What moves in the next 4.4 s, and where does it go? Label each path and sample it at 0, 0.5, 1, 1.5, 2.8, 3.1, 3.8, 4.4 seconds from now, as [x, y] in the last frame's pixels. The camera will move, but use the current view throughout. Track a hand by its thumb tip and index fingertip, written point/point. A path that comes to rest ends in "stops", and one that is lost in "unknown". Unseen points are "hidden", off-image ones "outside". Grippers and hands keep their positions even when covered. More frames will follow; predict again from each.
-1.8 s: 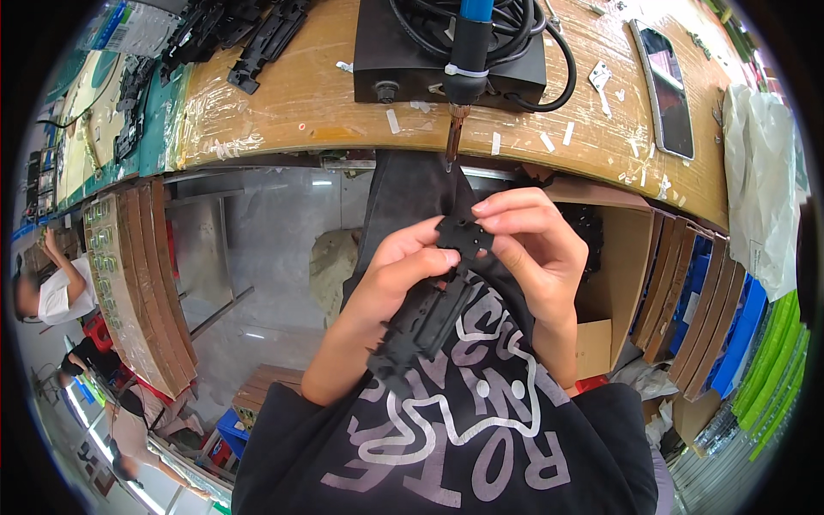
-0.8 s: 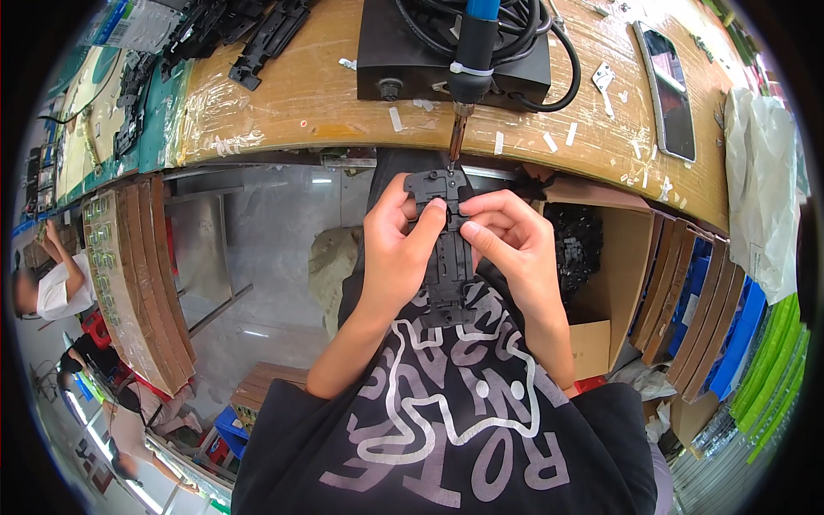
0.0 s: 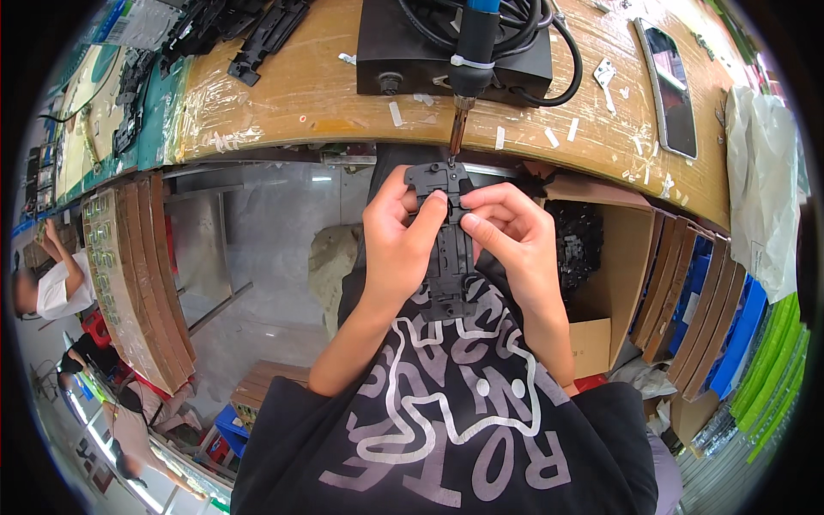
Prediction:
black plastic toy car chassis: [444, 241] [443, 241] [444, 237] [446, 235] [444, 234] [444, 233] [433, 228] [426, 225]

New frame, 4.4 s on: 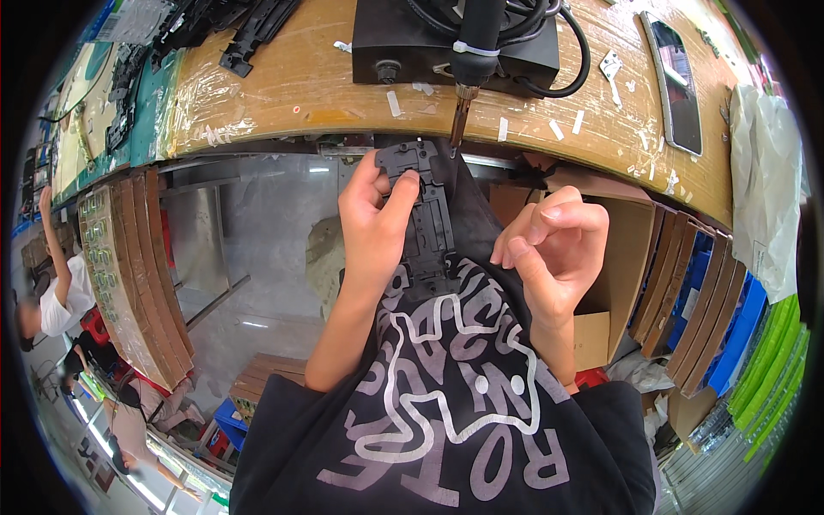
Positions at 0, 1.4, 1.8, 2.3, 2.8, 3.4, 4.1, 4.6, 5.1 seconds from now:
black plastic toy car chassis: [425, 219] [424, 220] [426, 221] [429, 227] [460, 245] hidden hidden hidden hidden
left hand: [412, 173]/[414, 158] [410, 172]/[411, 156] [412, 174]/[413, 161] [420, 181]/[421, 169] [463, 211]/[457, 193] [438, 218]/[438, 210] [515, 360]/[532, 346] [494, 345]/[509, 345] [498, 334]/[510, 334]
right hand: [514, 238]/[548, 209] [494, 246]/[531, 218] [472, 260]/[519, 232] [478, 244]/[512, 218] [480, 232]/[487, 216] [591, 248]/[599, 251] [535, 381]/[517, 278] [523, 369]/[509, 277] [520, 361]/[504, 272]

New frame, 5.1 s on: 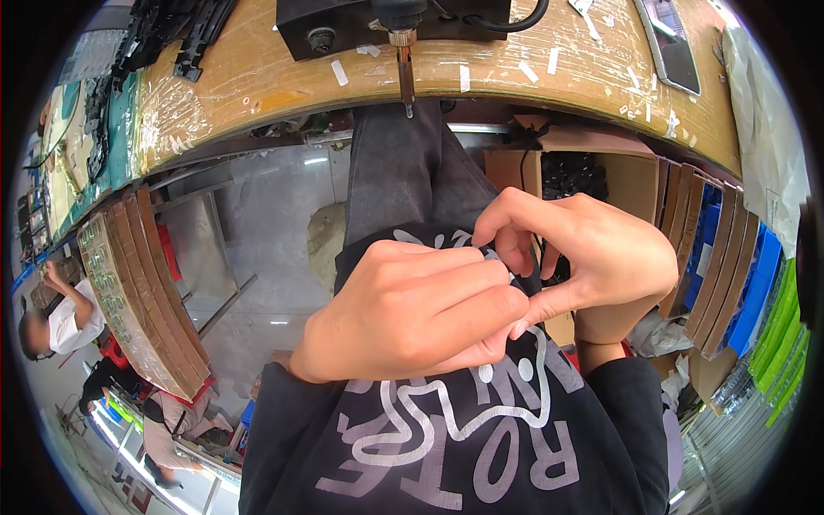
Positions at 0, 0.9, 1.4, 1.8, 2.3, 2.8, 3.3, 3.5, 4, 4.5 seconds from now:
black plastic toy car chassis: hidden hidden hidden [165, 5] [146, 26] [115, 41] [178, 197] [356, 233] [434, 269] [446, 242]
small silver metal clip: hidden hidden hidden hidden hidden hidden [657, 59] [624, 100] [530, 203] [515, 191]
left hand: [490, 309]/[500, 309] [321, 244]/[299, 236] [153, 65]/[135, 52] [169, 14]/[150, 0] [162, 22]/[147, 10] unknown
right hand: [518, 338]/[490, 238] [668, 160]/[664, 116] outside outside unknown

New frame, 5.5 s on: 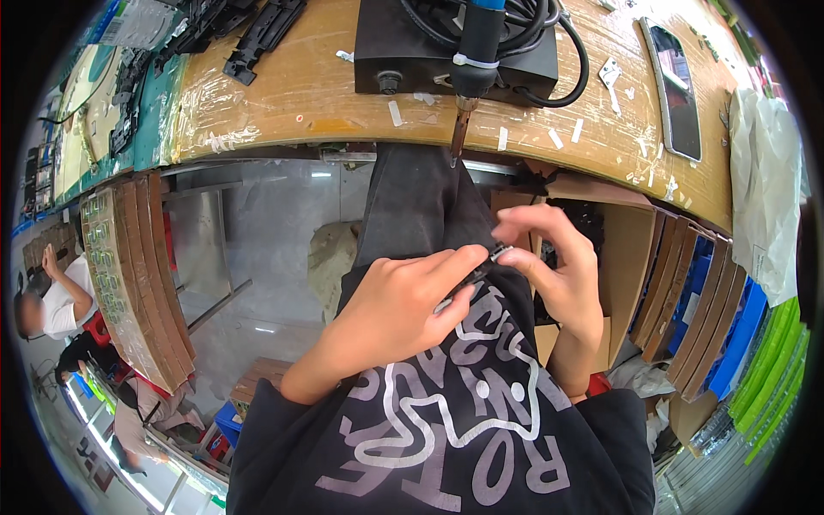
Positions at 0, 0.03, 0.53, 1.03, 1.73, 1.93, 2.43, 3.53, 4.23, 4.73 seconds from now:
black plastic toy car chassis: [461, 286] [463, 286] [424, 296] [437, 244] [439, 244] [439, 238] [439, 238] [439, 233] [441, 239] hidden
left hand: [469, 295]/[475, 259] [471, 298]/[477, 262] [452, 255]/[479, 252] [437, 191]/[438, 174] [441, 191]/[441, 176] [439, 185]/[439, 172] [440, 182]/[443, 166] [441, 179]/[441, 166] [442, 190]/[440, 172] [315, 162]/[329, 149]
right hand: [502, 258]/[509, 242] [501, 260]/[507, 243] [485, 253]/[481, 241] [461, 241]/[462, 224] [461, 239]/[465, 224] [460, 234]/[463, 218] [463, 232]/[466, 218] [462, 221]/[461, 213] [464, 233]/[464, 220] [600, 245]/[603, 248]

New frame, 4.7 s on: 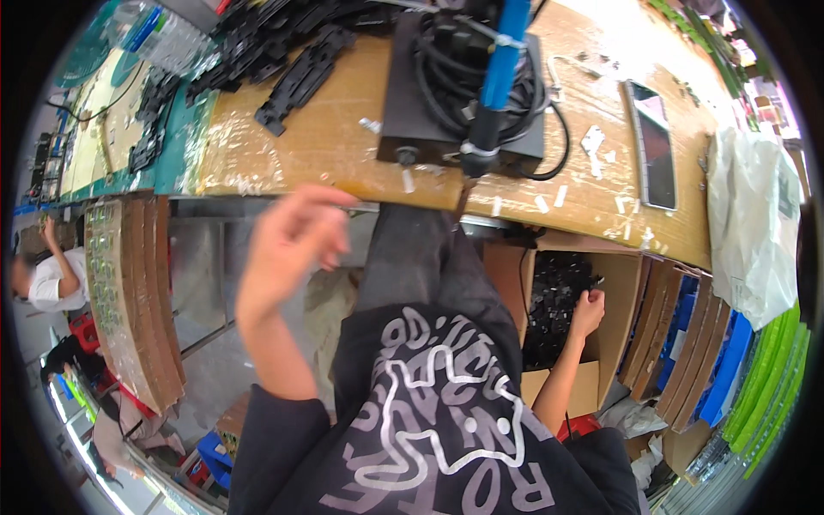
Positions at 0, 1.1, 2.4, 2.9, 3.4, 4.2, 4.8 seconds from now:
black plastic toy car chassis: [303, 80] [278, 100] [474, 313] [471, 324] stops
small silver metal clip: hidden hidden [540, 293] [514, 291] [510, 288] stops
left hand: [337, 217]/[348, 205] [248, 133]/[249, 133] [460, 358]/[461, 325] [452, 358]/[443, 342] [445, 354]/[452, 339] [439, 349]/[453, 337] [441, 350]/[458, 335]
right hand: [587, 292]/[590, 295] [680, 91]/[683, 89] [531, 300]/[552, 288] [521, 292]/[527, 280] [517, 288]/[522, 276] [518, 289]/[516, 271] [517, 288]/[517, 268]

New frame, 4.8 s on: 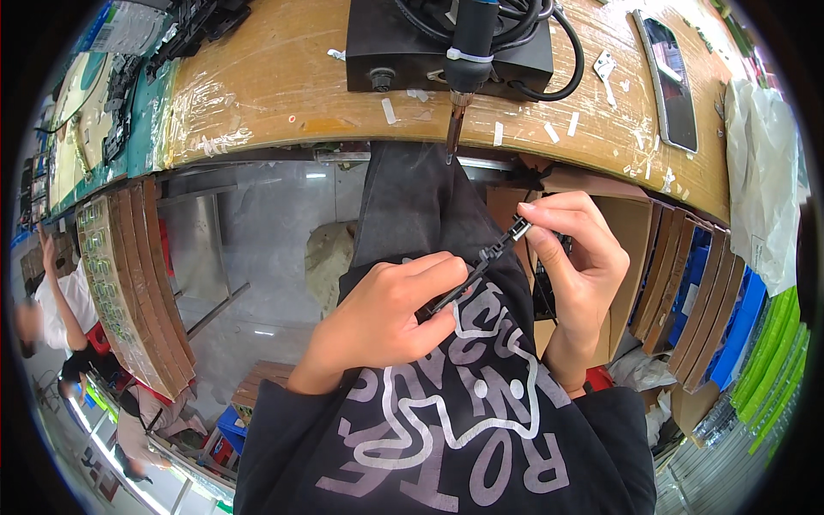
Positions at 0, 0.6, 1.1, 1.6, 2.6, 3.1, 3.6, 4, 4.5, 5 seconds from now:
black plastic toy car chassis: [474, 270] [483, 298] [429, 289] [441, 241] [438, 242] [437, 241] [438, 235] stops
small silver metal clip: [520, 229] [538, 247] hidden hidden hidden hidden hidden hidden hidden hidden
left hand: [443, 308]/[462, 290] [460, 313]/[469, 284] [450, 244]/[475, 228] [441, 205]/[441, 180] [438, 204]/[435, 181] [438, 204]/[432, 181] [436, 196]/[433, 173] stops
right hand: [529, 232]/[529, 209] [540, 249]/[538, 232] [487, 232]/[479, 220] [465, 236]/[463, 214] [463, 234]/[459, 211] [461, 234]/[460, 212] [461, 227]/[460, 205] stops

